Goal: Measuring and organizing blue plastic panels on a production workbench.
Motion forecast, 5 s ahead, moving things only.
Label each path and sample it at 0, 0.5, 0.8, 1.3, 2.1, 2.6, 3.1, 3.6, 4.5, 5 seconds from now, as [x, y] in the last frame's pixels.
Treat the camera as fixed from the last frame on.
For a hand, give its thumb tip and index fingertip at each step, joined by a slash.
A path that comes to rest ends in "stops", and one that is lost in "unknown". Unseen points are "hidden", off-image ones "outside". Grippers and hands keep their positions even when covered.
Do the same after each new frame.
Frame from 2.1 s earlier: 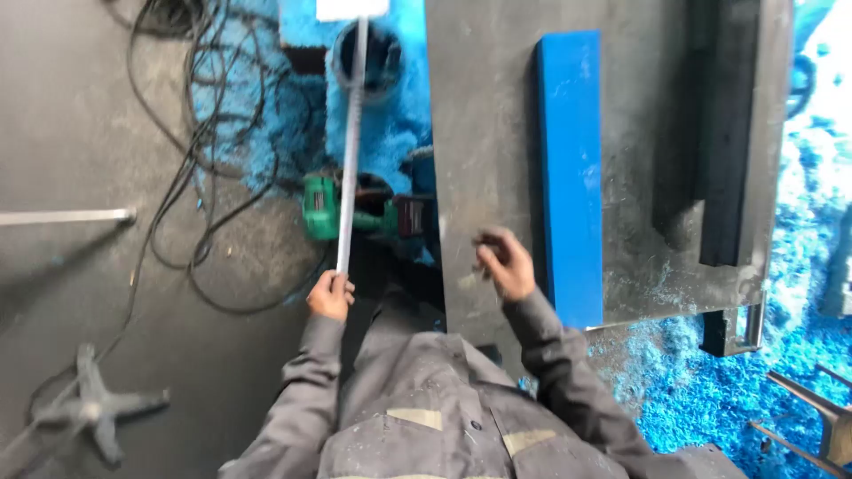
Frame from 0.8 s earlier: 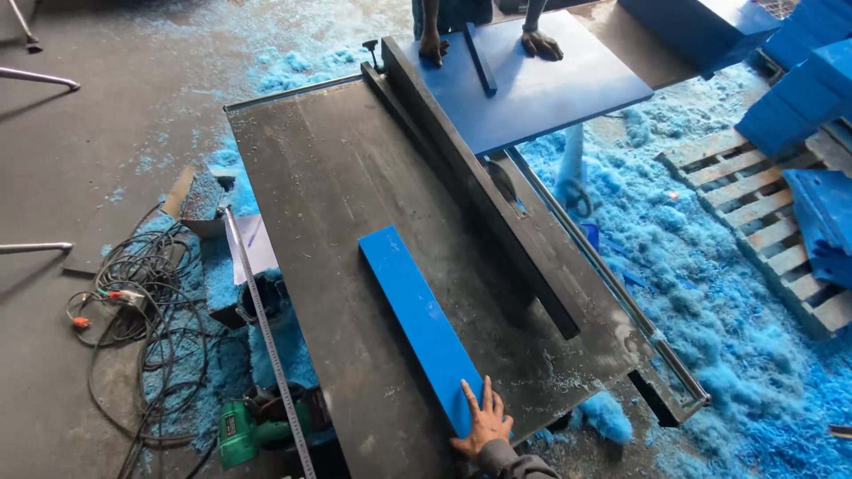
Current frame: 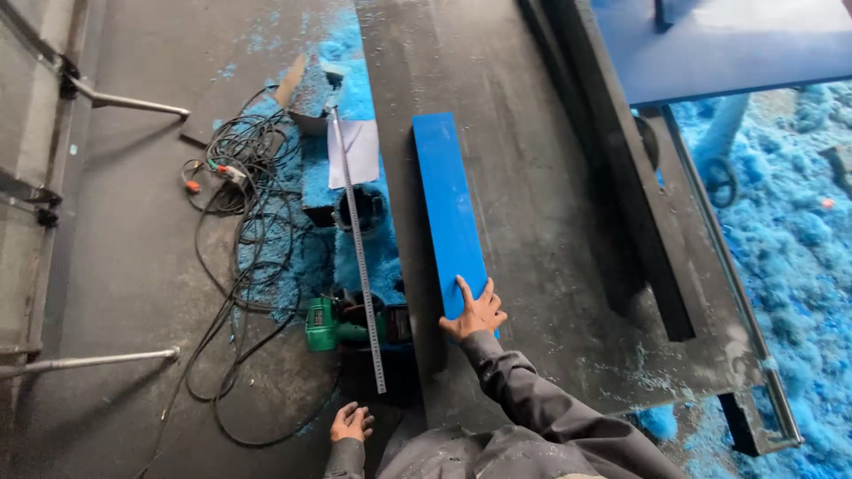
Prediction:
blue plastic strip: [451, 220] [406, 174] [402, 169] [396, 173] [407, 187] [405, 176] [393, 141] stops
left hand: [356, 406]/[352, 400] [336, 412]/[333, 408] [341, 399]/[338, 394] [342, 449]/[336, 445] [339, 443]/[330, 443] [339, 429]/[333, 426] [512, 346]/[519, 330] outside [675, 364]/[687, 334] [603, 268]/[590, 243]
right hand: [445, 319]/[458, 275] [406, 278]/[415, 233] [405, 270]/[411, 225] [400, 275]/[405, 230] [397, 265]/[416, 220] [413, 268]/[431, 240] [554, 358]/[557, 336] [613, 371]/[620, 349] [794, 371]/[721, 323] [651, 276]/[664, 255]

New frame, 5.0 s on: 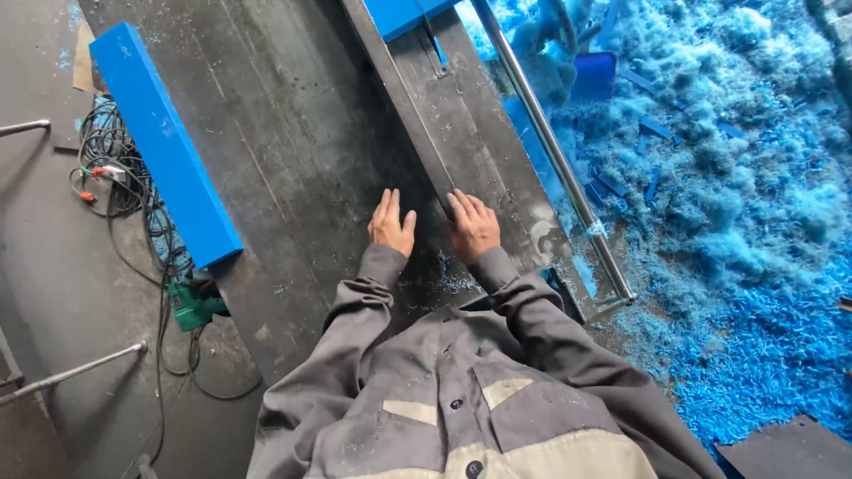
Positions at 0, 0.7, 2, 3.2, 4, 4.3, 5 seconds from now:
blue plastic strip: [393, 13] [393, 13] [422, 33] [433, 71] [456, 112] [482, 157] [511, 223]
left hand: [413, 215]/[397, 190] [433, 154]/[406, 111] [436, 156]/[409, 115] [432, 153]/[403, 109] [431, 150]/[403, 106] [429, 144]/[402, 100] [435, 144]/[404, 104]
right hand: [444, 220]/[448, 194] [453, 212]/[451, 189] [425, 89]/[416, 78] [457, 144]/[438, 124] [488, 207]/[468, 189] [511, 262]/[496, 245] [555, 306]/[568, 303]

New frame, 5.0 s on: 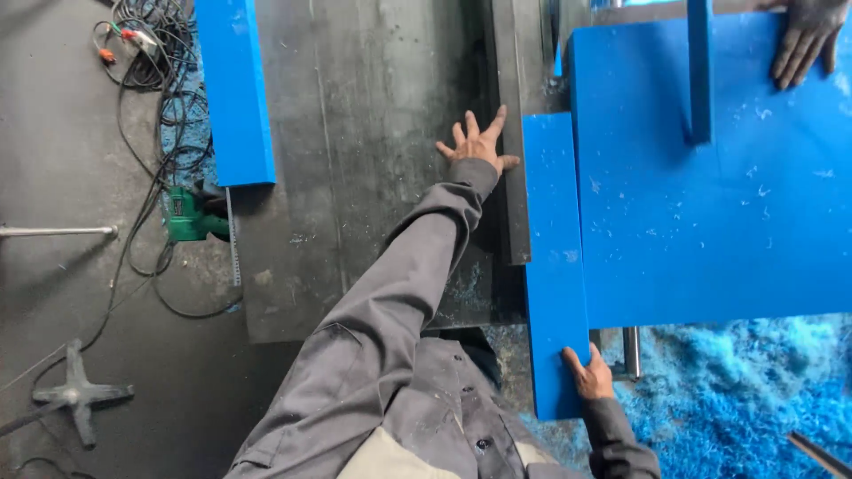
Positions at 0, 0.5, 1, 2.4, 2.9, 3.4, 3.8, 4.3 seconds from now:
blue plastic strip: [233, 60] [233, 60] [234, 82] [225, 79] [225, 74] [203, 57] [223, 47] [223, 47]
blue plastic strip: [556, 263] [548, 260] [334, 91] [298, 75] [289, 67] [271, 49] stops
left hand: [518, 163]/[503, 112] [289, 158]/[258, 130] [254, 153]/[224, 151] [256, 154]/[232, 155] [261, 153]/[239, 154] [241, 167]/[206, 158] [330, 223]/[293, 218] [344, 221]/[315, 219]
right hand: [567, 355]/[576, 355] [562, 398]/[578, 379] [339, 155]/[364, 170] [298, 144]/[313, 96] [295, 151]/[305, 105] [382, 240]/[386, 226] [455, 208]/[451, 194] [469, 205]/[471, 200]

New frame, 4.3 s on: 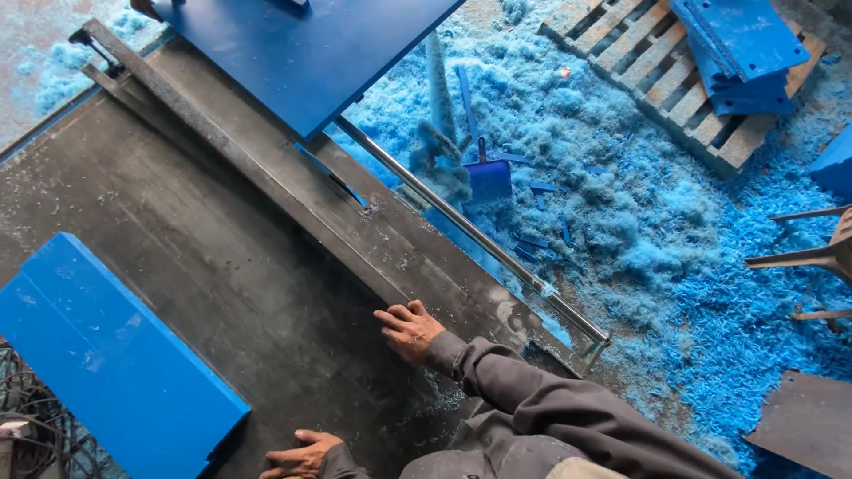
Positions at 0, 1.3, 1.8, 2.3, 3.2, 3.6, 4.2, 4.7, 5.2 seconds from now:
right hand: [390, 336]/[388, 331] [382, 346]/[380, 337] [390, 347]/[388, 340] [392, 346]/[389, 337] [387, 350]/[384, 339] [377, 348]/[382, 340] stops

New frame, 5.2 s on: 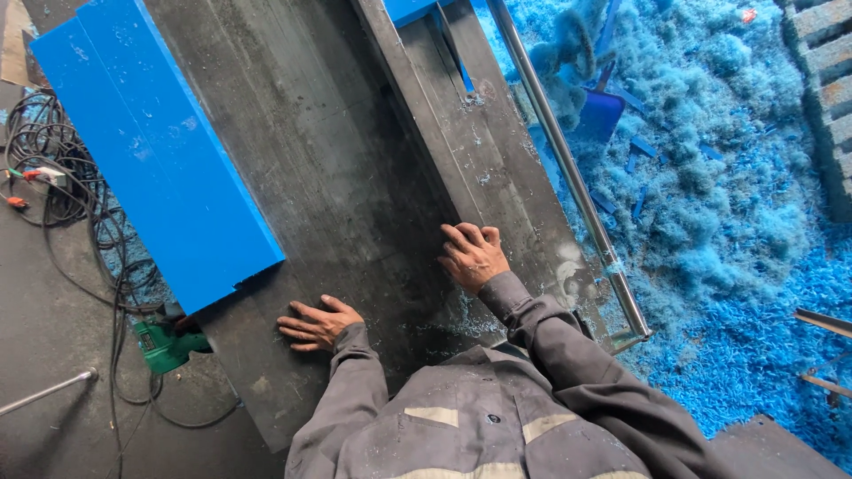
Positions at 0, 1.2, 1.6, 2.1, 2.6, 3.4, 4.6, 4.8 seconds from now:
blue plastic strip: hidden [462, 40] [462, 40] [462, 40] [462, 40] [462, 40] [480, 82] [484, 90]
right hand: [442, 254]/[448, 249] [442, 252]/[450, 247] [443, 250]/[452, 246] [448, 249]/[454, 246] [449, 248]/[457, 246] [447, 249]/[455, 247] [474, 154]/[469, 136] [482, 172]/[475, 150]

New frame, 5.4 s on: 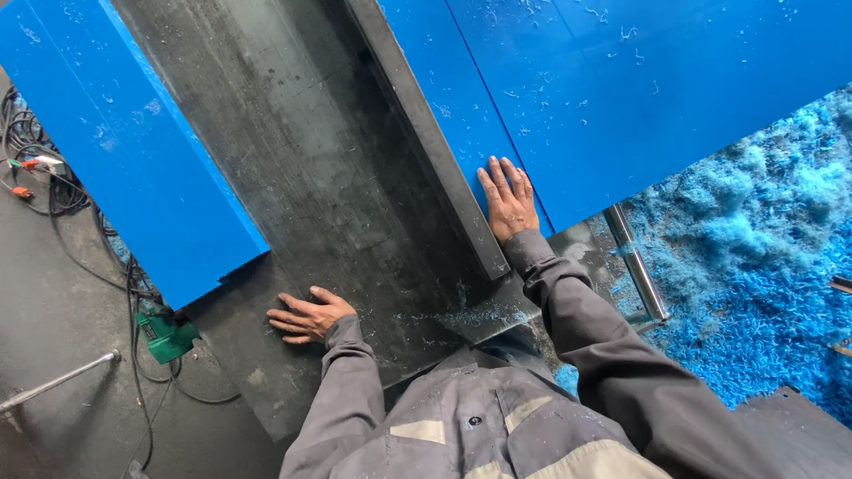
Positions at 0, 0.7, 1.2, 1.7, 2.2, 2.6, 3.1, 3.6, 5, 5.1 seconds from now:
blue plastic strip: [455, 106] [486, 164] [521, 226] [557, 273] [295, 163] [222, 127] [217, 136] [206, 145] stops
left hand: [312, 289]/[281, 295] [306, 289]/[276, 295] [303, 284]/[273, 291] [308, 282]/[274, 289] [294, 294]/[265, 302] [291, 295]/[260, 301] stops
right hand: [490, 190]/[477, 168] [523, 264]/[510, 244] [561, 320]/[592, 304] [610, 374]/[614, 349] [367, 232]/[389, 222] [272, 170]/[304, 173] [271, 187]/[255, 138] [386, 217]/[378, 197] [435, 199]/[457, 170] [436, 201]/[457, 172]

